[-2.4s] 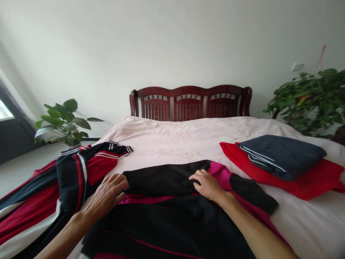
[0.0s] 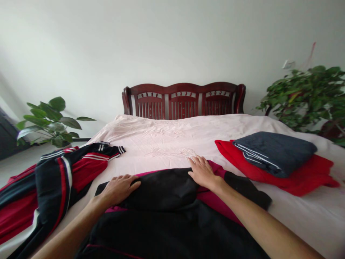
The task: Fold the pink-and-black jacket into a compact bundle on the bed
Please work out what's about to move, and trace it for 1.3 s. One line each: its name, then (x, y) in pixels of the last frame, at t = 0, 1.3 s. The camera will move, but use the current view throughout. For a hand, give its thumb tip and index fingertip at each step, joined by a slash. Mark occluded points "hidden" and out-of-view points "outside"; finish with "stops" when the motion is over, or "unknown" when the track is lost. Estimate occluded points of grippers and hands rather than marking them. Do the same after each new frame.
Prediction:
left hand: (138, 183)/(138, 178) (115, 185)/(108, 176)
right hand: (188, 172)/(186, 160) (186, 190)/(184, 178)

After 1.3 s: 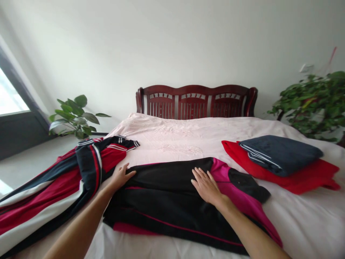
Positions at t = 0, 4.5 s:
pink-and-black jacket: (183, 201) (215, 204)
left hand: (134, 170)/(128, 164) (221, 195)/(218, 180)
right hand: (193, 180)/(192, 170) (212, 170)/(212, 162)

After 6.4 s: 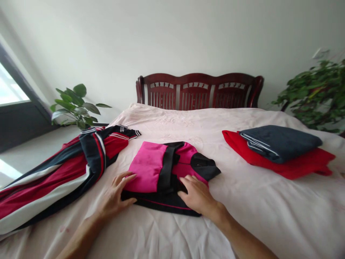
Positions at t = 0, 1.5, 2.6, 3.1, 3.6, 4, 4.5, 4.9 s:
left hand: (134, 193)/(135, 175) (137, 190)/(137, 185) (130, 193)/(123, 178) (122, 187)/(124, 178) (122, 187)/(138, 178) (149, 155)/(151, 154) (162, 148)/(160, 152) (175, 149)/(176, 148)
right hand: (179, 190)/(178, 181) (174, 182)/(171, 181) (182, 195)/(179, 177) (201, 197)/(184, 188) (204, 201)/(184, 190) (190, 153)/(184, 152) (181, 143)/(184, 145) (185, 146)/(183, 146)

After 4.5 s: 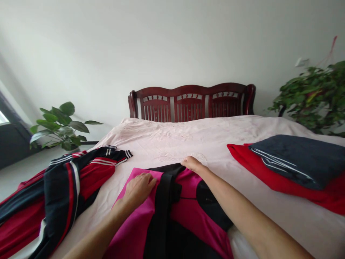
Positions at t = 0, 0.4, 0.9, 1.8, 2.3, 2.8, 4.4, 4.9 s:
pink-and-black jacket: (167, 214) (170, 215) (170, 214) (170, 221) (163, 225) (198, 237) (219, 223) (222, 225)
left hand: (156, 177)/(154, 183) (175, 176)/(175, 174) (177, 183)/(183, 178) (155, 193)/(159, 180) (118, 200)/(119, 198) (178, 186)/(173, 171) outside outside
right hand: (181, 164)/(184, 167) (186, 170)/(184, 169) (193, 169)/(187, 167) (172, 178)/(171, 169) (158, 187)/(159, 172) unknown

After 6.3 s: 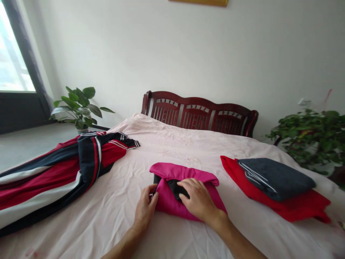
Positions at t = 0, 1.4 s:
left hand: (158, 192)/(158, 187) (164, 175)/(164, 174)
right hand: (183, 194)/(178, 184) (216, 179)/(213, 172)

